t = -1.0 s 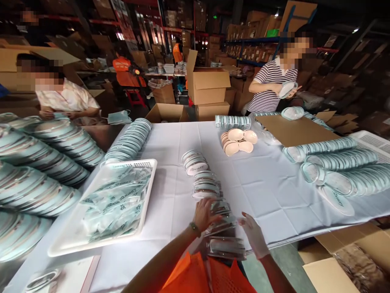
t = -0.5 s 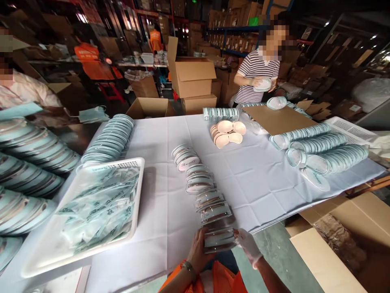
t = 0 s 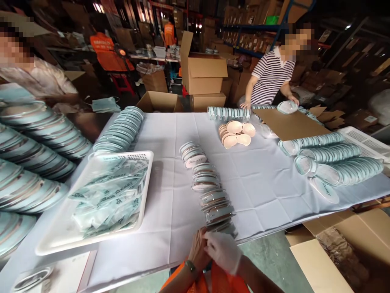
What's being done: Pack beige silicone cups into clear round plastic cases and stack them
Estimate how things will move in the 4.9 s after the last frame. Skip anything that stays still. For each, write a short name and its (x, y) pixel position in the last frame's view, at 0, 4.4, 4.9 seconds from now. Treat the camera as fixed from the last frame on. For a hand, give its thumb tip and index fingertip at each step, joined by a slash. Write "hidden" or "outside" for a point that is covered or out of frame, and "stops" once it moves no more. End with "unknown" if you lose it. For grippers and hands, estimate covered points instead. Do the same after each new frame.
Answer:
batch of clear round plastic cases: (211, 195) (204, 197) (208, 214)
left hand: (214, 243)/(214, 230) (205, 215)/(193, 185) (201, 198)/(202, 200)
right hand: (207, 247)/(204, 239) (206, 184)/(203, 179) (219, 201)/(215, 207)

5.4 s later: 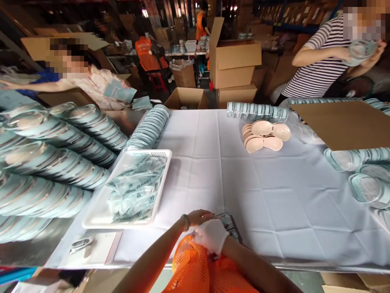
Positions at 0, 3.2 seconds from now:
long row of clear round plastic cases: (149, 128) (139, 125)
left hand: (214, 219)/(215, 215) (106, 149)/(95, 138)

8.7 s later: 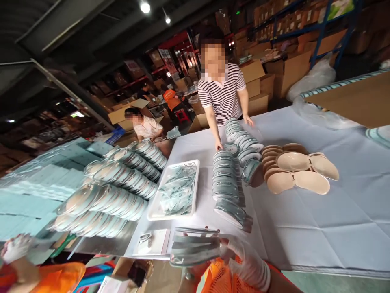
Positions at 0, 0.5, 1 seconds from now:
small stack of clear round plastic cases: (195, 247) (195, 238) (189, 237)
right hand: (225, 259)/(221, 236) (206, 248)/(201, 226) (212, 244)/(206, 220)

